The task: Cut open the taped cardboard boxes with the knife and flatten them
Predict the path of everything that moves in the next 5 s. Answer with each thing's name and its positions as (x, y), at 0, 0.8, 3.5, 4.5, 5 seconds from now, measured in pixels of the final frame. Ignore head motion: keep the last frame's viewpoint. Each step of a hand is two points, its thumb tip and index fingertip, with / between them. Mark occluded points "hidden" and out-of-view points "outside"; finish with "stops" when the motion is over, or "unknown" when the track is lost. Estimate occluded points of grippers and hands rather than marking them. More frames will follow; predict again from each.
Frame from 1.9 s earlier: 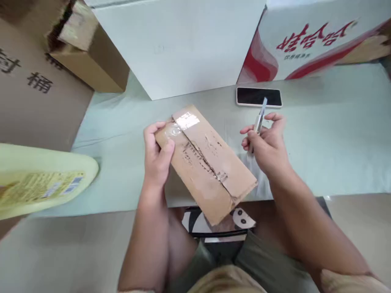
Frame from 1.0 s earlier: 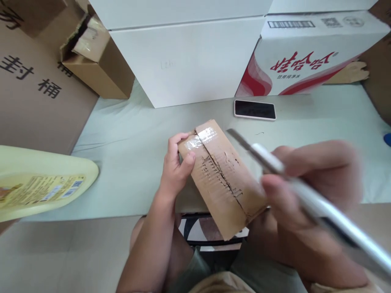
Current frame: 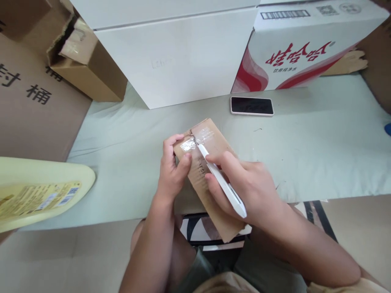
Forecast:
small taped cardboard box: (211, 179) (212, 178) (203, 126) (202, 126) (192, 141)
white utility knife: (221, 179) (247, 186) hidden hidden hidden
left hand: (190, 155)/(182, 138) (189, 156)/(179, 136) (161, 142)/(157, 131) (152, 142)/(152, 136) unknown
right hand: (208, 173)/(211, 173) (224, 174)/(224, 172) (219, 161)/(224, 154) (250, 134)/(242, 142) (252, 136)/(250, 144)

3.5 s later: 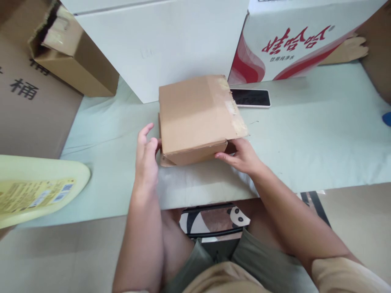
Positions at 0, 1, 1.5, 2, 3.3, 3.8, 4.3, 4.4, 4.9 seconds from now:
small taped cardboard box: (197, 119) (195, 119) (185, 135) (170, 135) (323, 48) hidden hidden hidden hidden
left hand: (153, 136)/(150, 126) (144, 136)/(145, 131) unknown
right hand: (213, 155)/(219, 148) (244, 126)/(237, 135) (246, 128)/(245, 136) (250, 124)/(242, 136) (312, 133)/(318, 139) unknown

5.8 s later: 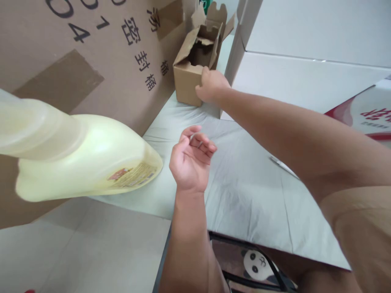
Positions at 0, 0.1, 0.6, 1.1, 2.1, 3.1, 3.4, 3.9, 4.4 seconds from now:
small taped cardboard box: (194, 69) (195, 79) (317, 182) (344, 191) (328, 191) (329, 199) (338, 203) (345, 203) (346, 204)
left hand: (186, 136)/(194, 134) (170, 144)/(177, 149) (246, 142)/(243, 133) (282, 155)/(278, 144) (277, 155)/(273, 147) (270, 169)/(261, 156) (285, 172)/(264, 159) (304, 179)/(272, 154) (306, 178)/(268, 150)
right hand: (197, 90)/(198, 80) (202, 97)/(205, 83) (365, 187)/(353, 179) (386, 211)/(358, 202) (368, 207)/(350, 201) outside/(355, 207) outside/(362, 209) outside/(361, 212) outside/(367, 219)

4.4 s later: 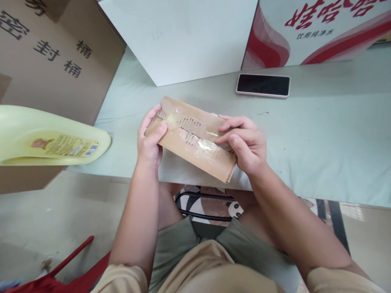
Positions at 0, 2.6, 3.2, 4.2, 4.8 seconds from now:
white utility knife: (228, 120) (228, 120) (228, 120) (231, 116) (315, 137)
small taped cardboard box: (194, 138) (197, 148) (191, 151) (191, 149) (213, 145)
right hand: (228, 134)/(214, 147) (236, 153)/(211, 156) (220, 155)/(211, 163) (236, 121)/(234, 116) (335, 123)/(302, 127)

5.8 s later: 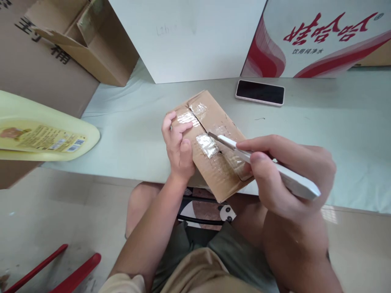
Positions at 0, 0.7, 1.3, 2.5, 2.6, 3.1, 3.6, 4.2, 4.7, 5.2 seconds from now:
white utility knife: (264, 164) (249, 166) (251, 168) (286, 180) (279, 177) (279, 177) (249, 159) (225, 145) (228, 150) hidden
left hand: (186, 142)/(192, 127) (185, 141)/(195, 128) (186, 142)/(194, 129) (187, 143)/(194, 128) (187, 143)/(195, 129) (188, 144)/(195, 129) (193, 147)/(199, 131) (196, 150)/(202, 133) (195, 148)/(203, 131) (184, 135)/(171, 111)
right hand: (249, 153)/(238, 159) (245, 160)/(231, 165) (245, 159)/(232, 166) (274, 165)/(258, 173) (271, 165)/(255, 172) (266, 164)/(251, 171) unknown

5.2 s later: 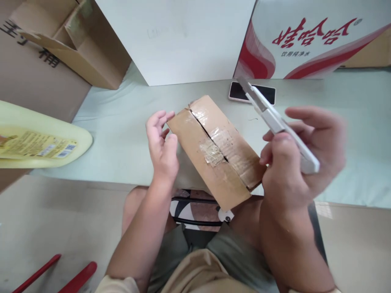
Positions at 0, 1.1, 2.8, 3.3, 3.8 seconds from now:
white utility knife: hidden (292, 105) (214, 126) hidden hidden
small taped cardboard box: (215, 151) (208, 146) (148, 135) (199, 105) (190, 103)
left hand: (177, 139)/(164, 115) (149, 98)/(163, 118) unknown

